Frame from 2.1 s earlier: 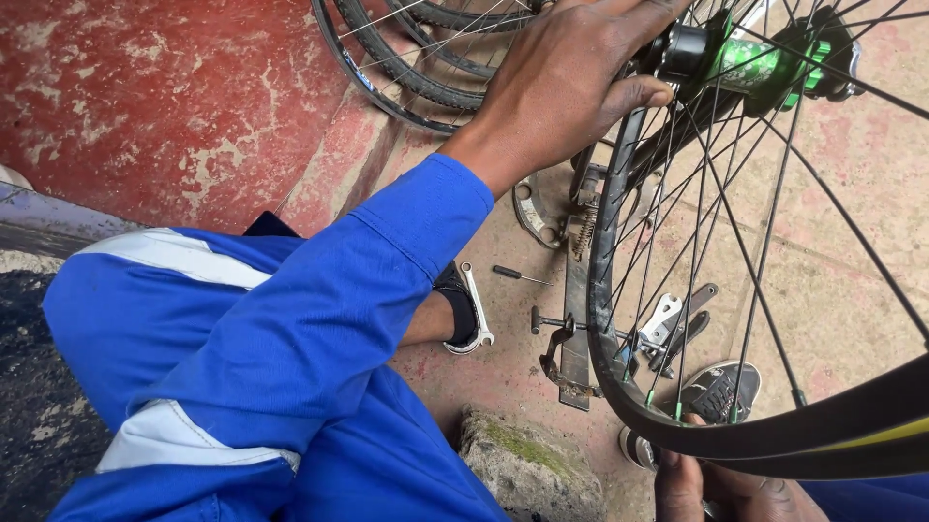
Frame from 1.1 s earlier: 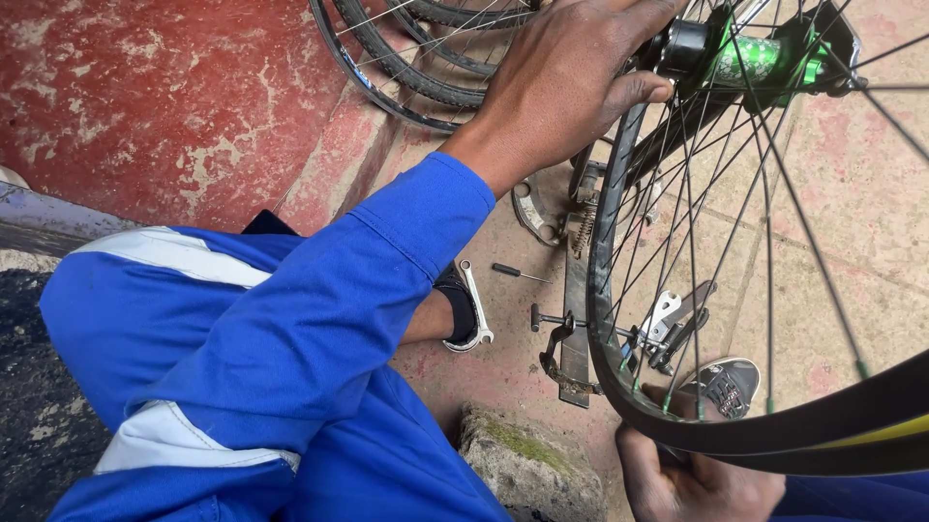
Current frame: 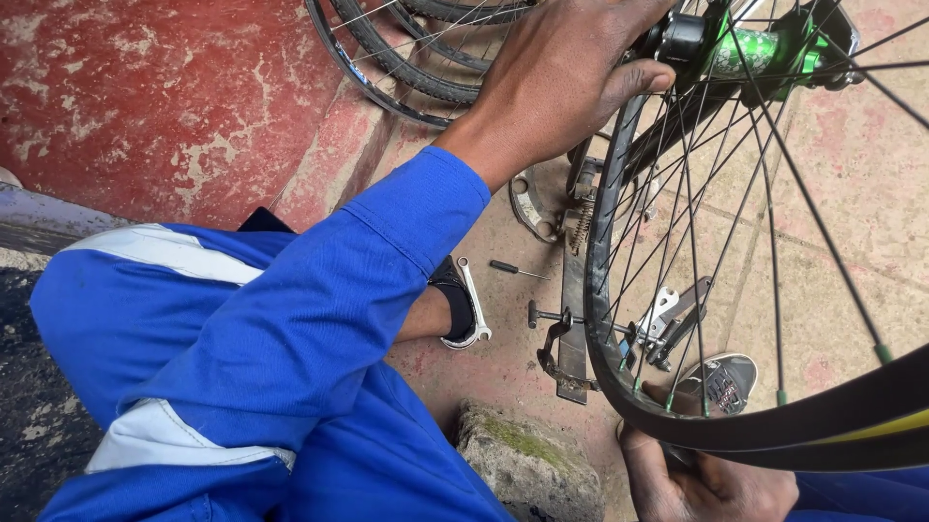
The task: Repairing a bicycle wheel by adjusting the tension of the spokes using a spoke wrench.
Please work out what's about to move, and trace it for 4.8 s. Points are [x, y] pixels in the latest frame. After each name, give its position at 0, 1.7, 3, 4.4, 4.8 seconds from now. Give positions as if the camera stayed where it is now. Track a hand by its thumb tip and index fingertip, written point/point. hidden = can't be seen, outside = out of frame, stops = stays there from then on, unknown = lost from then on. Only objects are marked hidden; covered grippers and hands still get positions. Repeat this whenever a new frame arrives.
round silver spoke wrench: [682, 458] hidden [709, 478] [631, 326] [626, 316]
left hand: [671, 73]/outside [686, 49]/outside [644, 221]/[646, 188] [613, 279]/[627, 245] [628, 284]/[629, 251]
right hand: [638, 397]/[650, 390] [798, 477]/[760, 411] [693, 417]/[697, 385] [637, 340]/[636, 311] [653, 339]/[647, 311]

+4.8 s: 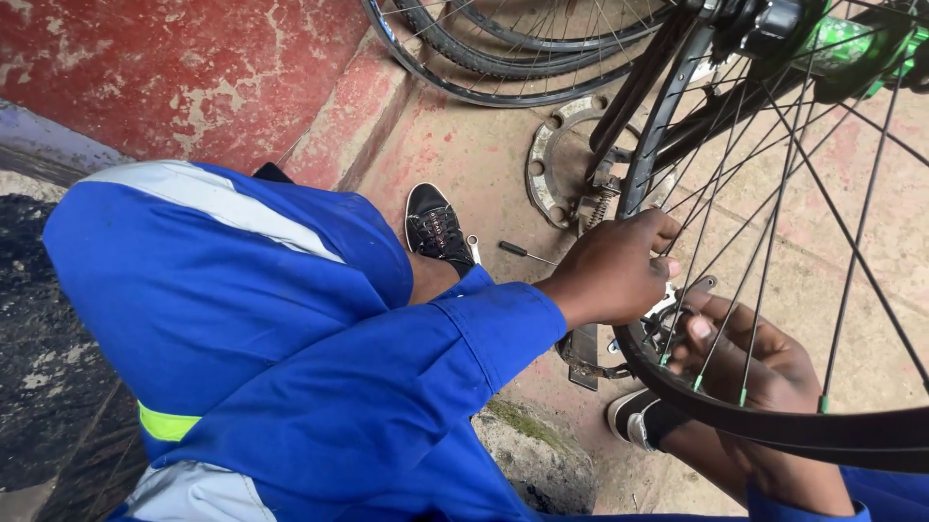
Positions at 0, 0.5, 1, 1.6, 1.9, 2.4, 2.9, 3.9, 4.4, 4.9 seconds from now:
round silver spoke wrench: [668, 304] [666, 299] [667, 310] [664, 310] [673, 307] [742, 320] [833, 338] [810, 379] [834, 356] [666, 305]
right hand: [696, 328]/[688, 301] [664, 311]/[656, 288] [668, 308]/[661, 299] [665, 304]/[650, 288] [690, 302]/[669, 282] [757, 328]/[759, 297] [867, 346]/[869, 315] [907, 398]/[893, 339] [810, 343]/[824, 327] [664, 298]/[683, 314]

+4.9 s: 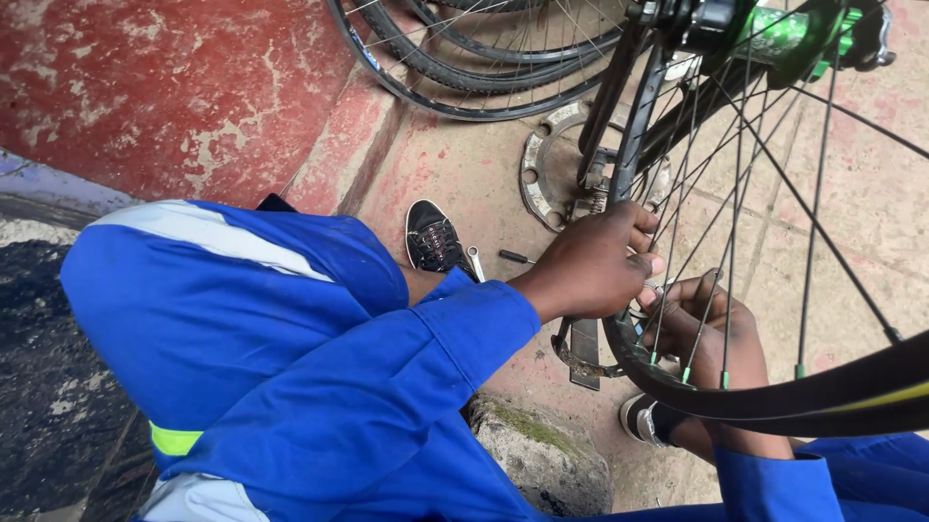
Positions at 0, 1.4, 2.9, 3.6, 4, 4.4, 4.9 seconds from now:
right hand: [645, 293]/[665, 308] [652, 323]/[657, 318] [661, 270]/[639, 319] [662, 326]/[640, 290] [650, 324]/[641, 290] [626, 314]/[641, 290] [636, 311]/[646, 297]

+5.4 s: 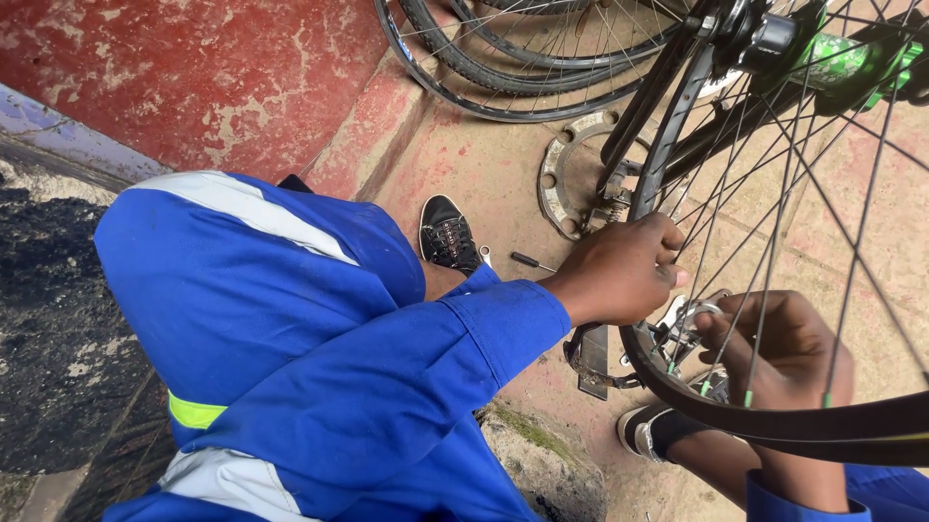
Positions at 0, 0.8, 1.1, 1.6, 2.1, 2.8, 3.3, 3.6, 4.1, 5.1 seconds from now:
black bicycle wheel with green hub: [833, 61] [837, 57] [860, 55] [873, 57] [886, 60] [857, 64] stops
round silver spoke wrench: [700, 322] [774, 327] [794, 329] [851, 333] hidden hidden hidden hidden hidden hidden
left hand: [684, 279]/[676, 250] [688, 278]/[656, 293] [834, 204]/[814, 258] [755, 132]/[731, 189] [722, 181]/[691, 218] [670, 246]/[657, 250] [669, 248]/[655, 251] [668, 250]/[655, 252] stops
right hand: [700, 319]/[726, 316] [782, 325]/[816, 327] [809, 322]/[842, 323] [849, 335]/[872, 310] [886, 344]/[896, 333] [871, 343]/[888, 307] [857, 356]/[883, 323] [847, 364]/[879, 328] [859, 348]/[867, 319] [862, 350]/[855, 335]

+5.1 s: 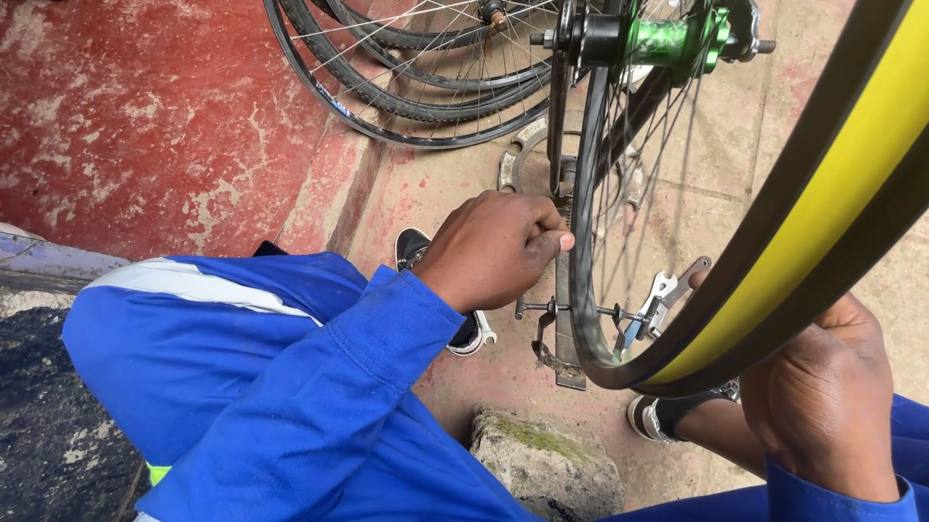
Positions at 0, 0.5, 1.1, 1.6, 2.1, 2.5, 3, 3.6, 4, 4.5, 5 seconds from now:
black bicycle wheel with green hub: [662, 42] [663, 43] [651, 52] [645, 55] [606, 71] [619, 70] [621, 67] [626, 66] [621, 66] [620, 67] [631, 63]
left hand: [566, 240]/[554, 245] [564, 239]/[550, 250] [554, 236]/[538, 251] [547, 219]/[555, 223] [536, 181]/[581, 119] [548, 187]/[603, 103] [547, 185]/[609, 109] [540, 183]/[623, 108] [548, 186]/[633, 120] [554, 192]/[633, 118] [549, 223]/[657, 152]

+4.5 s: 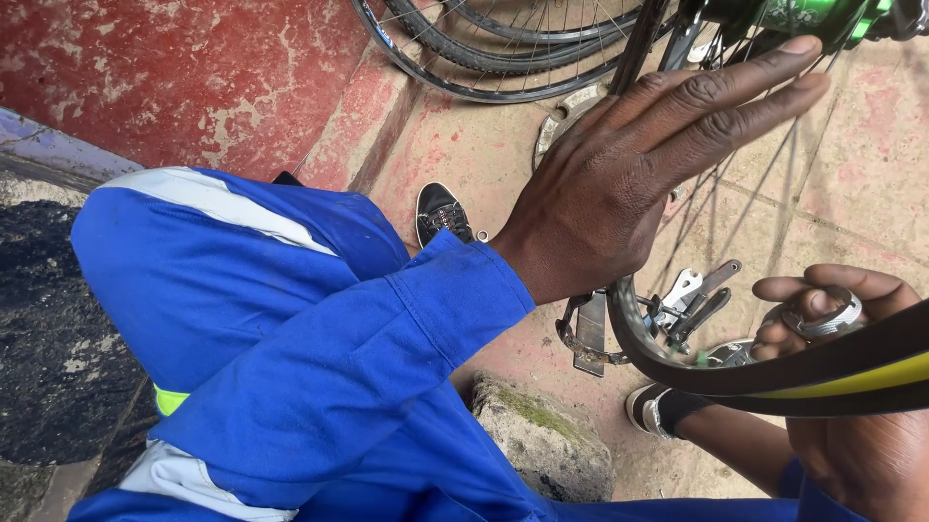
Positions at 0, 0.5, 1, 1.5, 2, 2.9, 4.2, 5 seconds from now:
left hand: [660, 161]/[810, 81] [637, 198]/[817, 129] [650, 192]/[751, 188] [602, 224]/[656, 204] [624, 233]/[665, 225] [736, 157]/[768, 150] [694, 199]/[698, 208] [704, 214]/[720, 212]
right hand: [835, 300]/[826, 276] [832, 301]/[827, 277] [828, 305]/[819, 274] [834, 303]/[822, 277] [825, 309]/[826, 274] [822, 315]/[820, 275] [810, 319]/[820, 276] [810, 314]/[818, 277]

